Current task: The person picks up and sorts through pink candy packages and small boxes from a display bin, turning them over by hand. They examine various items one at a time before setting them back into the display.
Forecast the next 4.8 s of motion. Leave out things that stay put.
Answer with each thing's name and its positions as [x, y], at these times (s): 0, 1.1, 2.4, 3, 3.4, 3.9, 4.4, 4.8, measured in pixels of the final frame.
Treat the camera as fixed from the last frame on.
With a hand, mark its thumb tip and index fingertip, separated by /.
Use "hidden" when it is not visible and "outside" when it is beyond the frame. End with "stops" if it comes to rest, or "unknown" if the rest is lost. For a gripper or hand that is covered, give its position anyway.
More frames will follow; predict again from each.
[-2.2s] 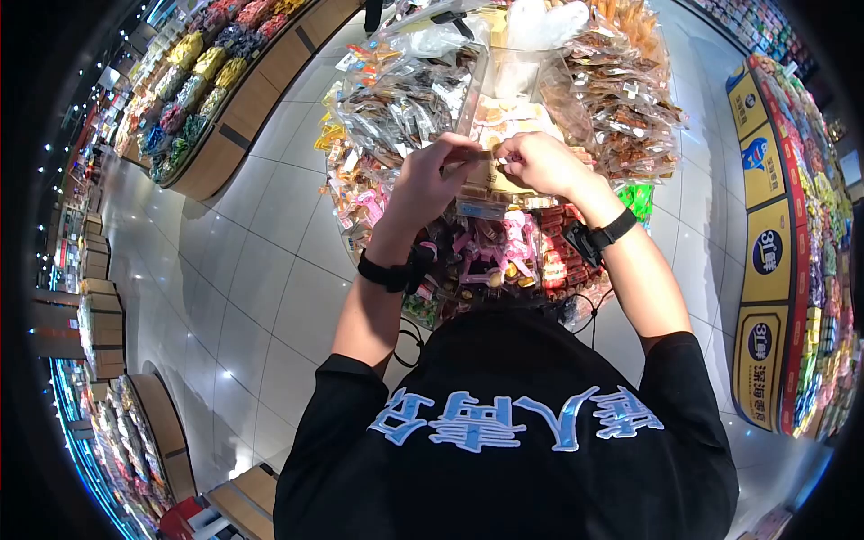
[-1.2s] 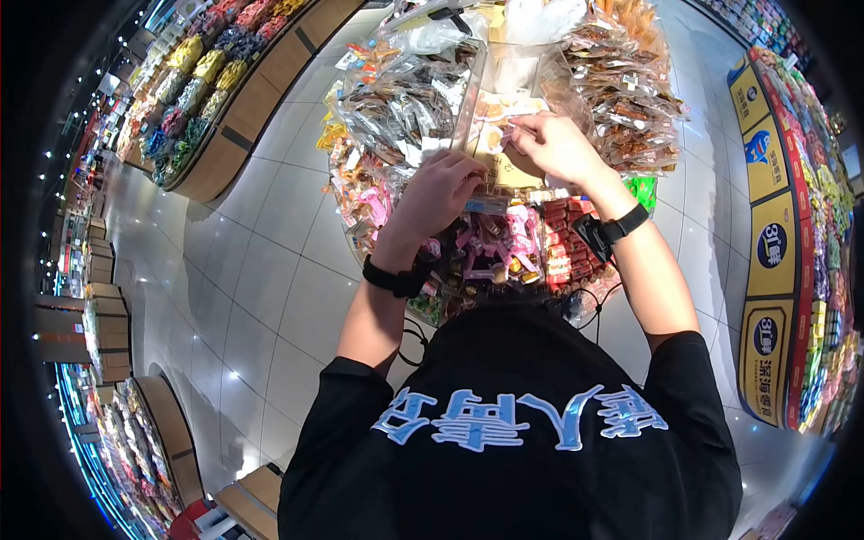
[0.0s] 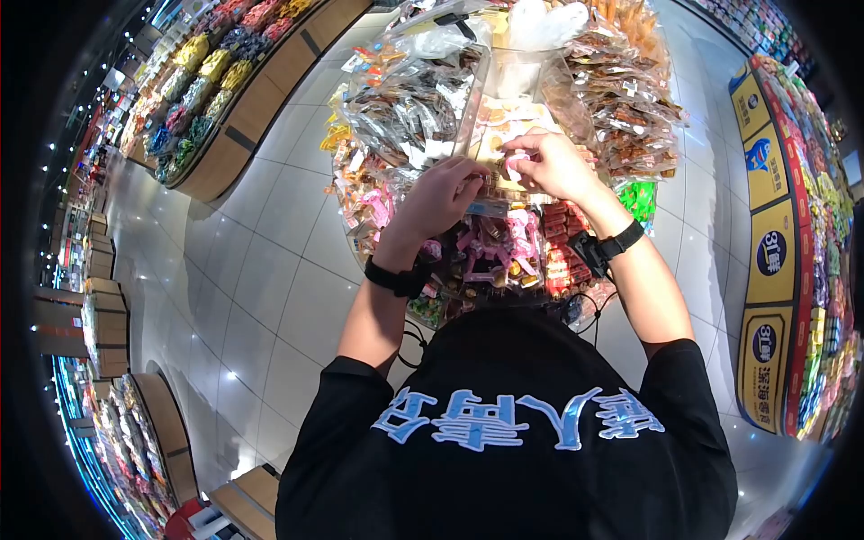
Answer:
pink candy package: [516, 162] [517, 159] [519, 145] [511, 134] [508, 134] [509, 125] [507, 115] [517, 140]
left hand: [479, 181]/[482, 174] [478, 183]/[485, 171] [485, 179]/[488, 173] [451, 178]/[456, 174] [455, 179]/[456, 177] [458, 164]/[461, 156] [484, 119]/[487, 106] [527, 140]/[531, 116]
right hand: [517, 168]/[509, 154] [519, 158]/[512, 146] [525, 158]/[515, 142] [520, 151]/[508, 109] [516, 130]/[509, 122] [516, 134]/[522, 128] [529, 128]/[522, 121] [552, 145]/[550, 132]

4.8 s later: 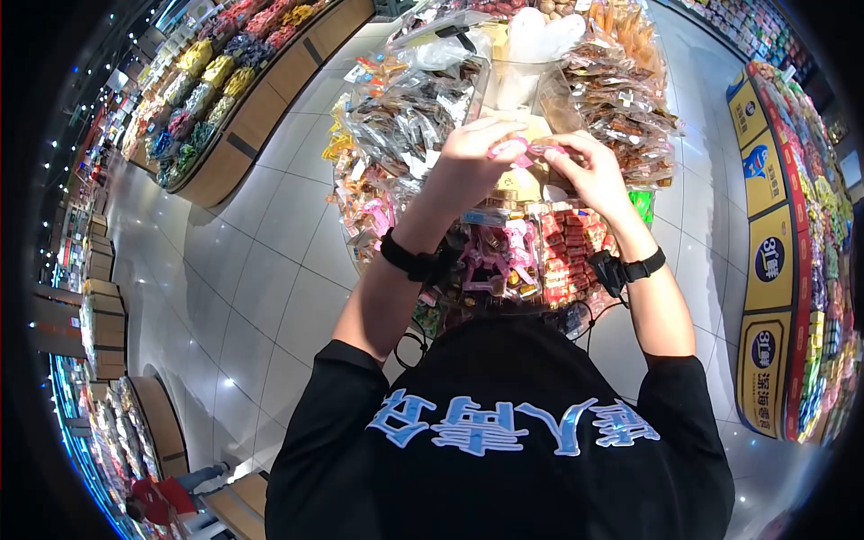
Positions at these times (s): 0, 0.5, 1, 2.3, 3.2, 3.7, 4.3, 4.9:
pink candy package: [516, 151] [564, 185] [557, 188] [528, 182] [521, 183] [515, 187] [534, 182] [541, 177]
left hand: [525, 151]/[529, 127] [551, 194]/[554, 184] [532, 203]/[528, 200] [508, 188]/[511, 181] [493, 199]/[498, 188] [488, 189]/[497, 177] [502, 189]/[511, 184] [499, 190]/[508, 188]
right hand: [549, 155]/[548, 143] [580, 192]/[576, 178] [574, 200]/[571, 189] [551, 184]/[541, 169] [529, 192]/[517, 180] [516, 201]/[514, 184] [546, 200]/[534, 189] [532, 201]/[522, 183]

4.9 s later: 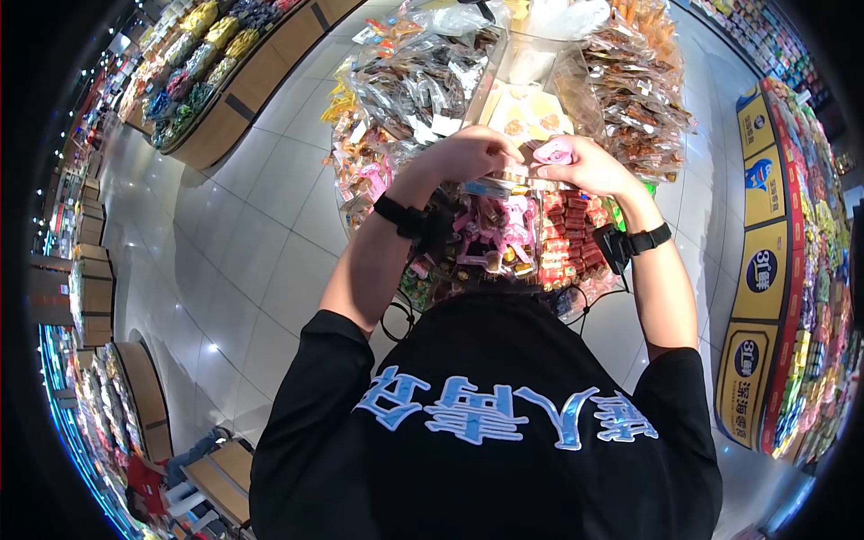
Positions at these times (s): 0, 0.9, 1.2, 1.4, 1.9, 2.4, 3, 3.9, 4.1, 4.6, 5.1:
pink candy package: [551, 154] [560, 153] [564, 149] [572, 136] [580, 157] [575, 155] [574, 150] [566, 143] [566, 143] [561, 132] [553, 120]
left hand: [506, 161]/[516, 161] [504, 163]/[502, 162] [505, 163]/[504, 159] [507, 162]/[510, 153] [508, 149]/[506, 150] [481, 133]/[490, 138] [466, 146]/[474, 147] [426, 194]/[433, 192] [405, 195]/[411, 191] [371, 202]/[376, 196] [369, 205]/[374, 200]
right hand: [540, 176]/[531, 157] [544, 174]/[539, 162] [547, 166]/[548, 155] [562, 140]/[557, 134] [578, 160]/[575, 141] [585, 182]/[571, 166] [583, 180]/[575, 160] [585, 131]/[586, 121] [558, 125]/[567, 111] [521, 140]/[533, 123] [546, 127]/[549, 121]

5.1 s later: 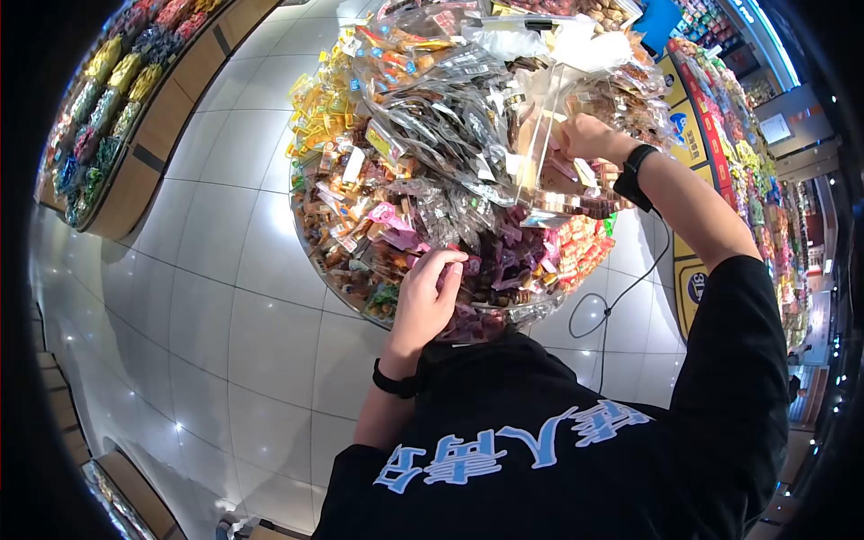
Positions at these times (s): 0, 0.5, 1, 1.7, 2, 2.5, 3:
pink candy package: [592, 150] [598, 142] [569, 166] [558, 175] [554, 177] [570, 138] hidden
left hand: [459, 267]/[461, 259] [497, 268]/[498, 261] [501, 258]/[504, 253] [504, 260]/[506, 253] [519, 246]/[522, 235] [550, 222]/[556, 205] [539, 228]/[545, 215]
right hand: [570, 150]/[570, 144] [591, 154]/[592, 139] [579, 174]/[569, 162] [571, 169]/[567, 160] [559, 180]/[554, 171] [574, 143]/[564, 138] [531, 154]/[531, 142]

